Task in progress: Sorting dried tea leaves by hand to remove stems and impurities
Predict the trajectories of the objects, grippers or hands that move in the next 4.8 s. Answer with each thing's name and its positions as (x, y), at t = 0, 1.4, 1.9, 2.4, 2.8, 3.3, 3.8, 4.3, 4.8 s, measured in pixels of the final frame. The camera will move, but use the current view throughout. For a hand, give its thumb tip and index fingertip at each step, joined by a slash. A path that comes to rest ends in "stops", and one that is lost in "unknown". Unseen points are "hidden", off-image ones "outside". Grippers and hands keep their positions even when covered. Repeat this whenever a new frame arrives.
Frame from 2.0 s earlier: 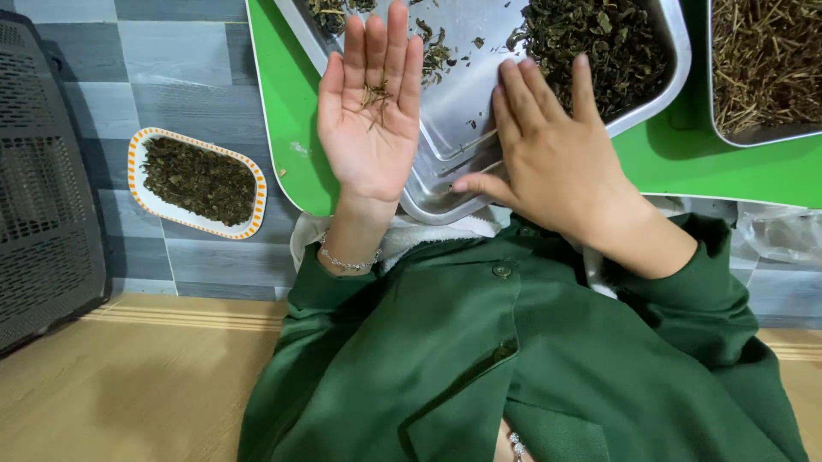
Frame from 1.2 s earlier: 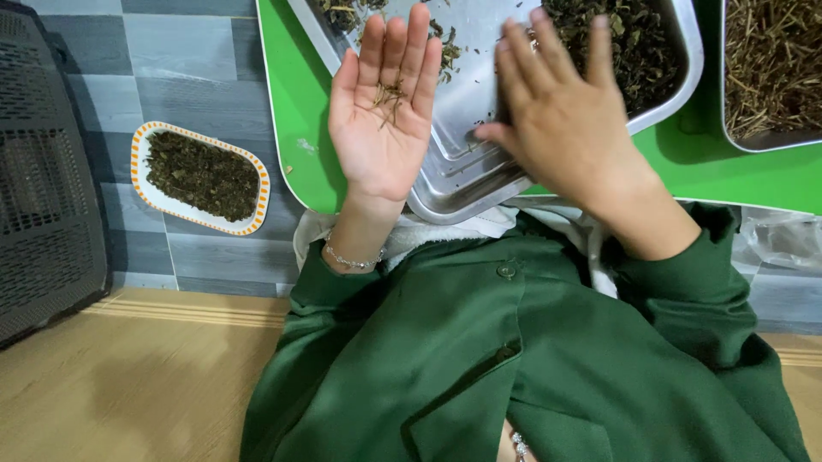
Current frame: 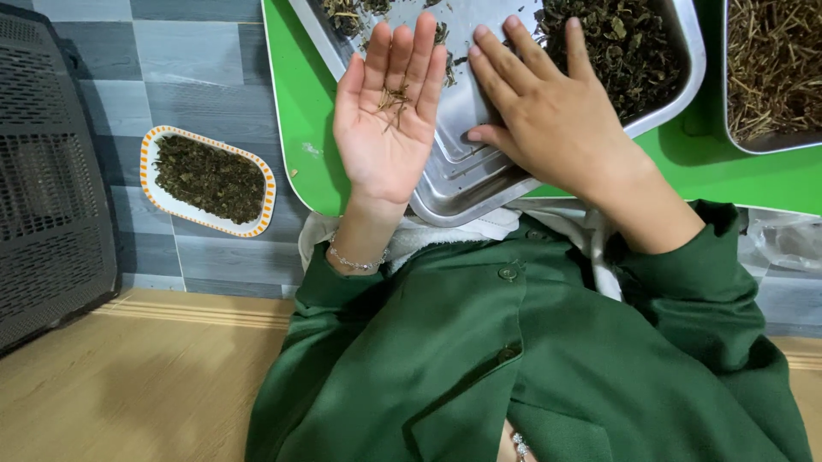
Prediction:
right hand: (466, 137)/(471, 47) (494, 84)/(503, 52) (477, 66)/(459, 42) (491, 59)/(500, 35) (472, 68)/(481, 70) (531, 40)/(545, 41) (448, 90)/(463, 87) (455, 47)/(451, 55) (478, 19)/(477, 11)

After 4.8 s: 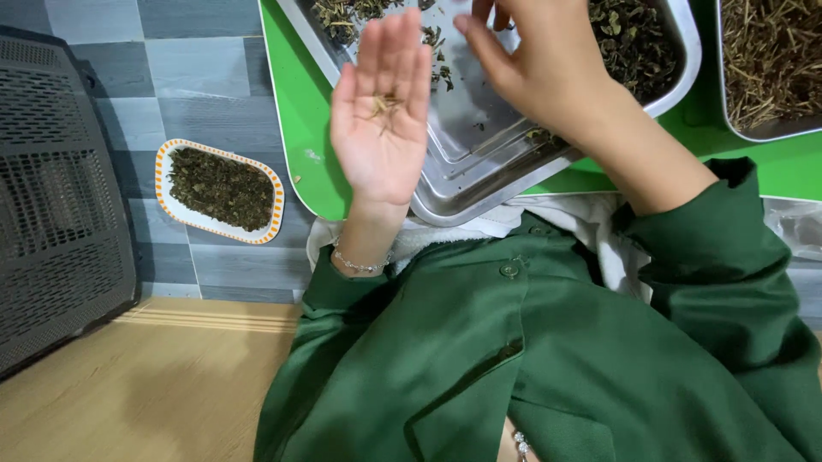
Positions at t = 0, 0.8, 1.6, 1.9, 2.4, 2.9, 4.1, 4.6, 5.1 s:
small bunch of dried tea stems: (384, 109) (377, 110) (383, 109) (382, 110) (383, 110) (380, 108) (385, 107) (412, 103) (366, 112)
left hand: (349, 68)/(375, 27) (338, 79)/(351, 48) (342, 76)/(356, 49) (342, 76)/(356, 52) (343, 76)/(357, 52) (343, 77)/(357, 51) (345, 73)/(363, 47) (390, 59)/(437, 27) (319, 88)/(343, 47)
right hand: (460, 23)/(459, 15) (461, 87)/(455, 81) (467, 74)/(466, 73) (472, 62)/(472, 62) (456, 76)/(460, 77) (449, 103)/(462, 103) (458, 82)/(454, 79) (432, 71)/(425, 74) (452, 53)/(434, 46)

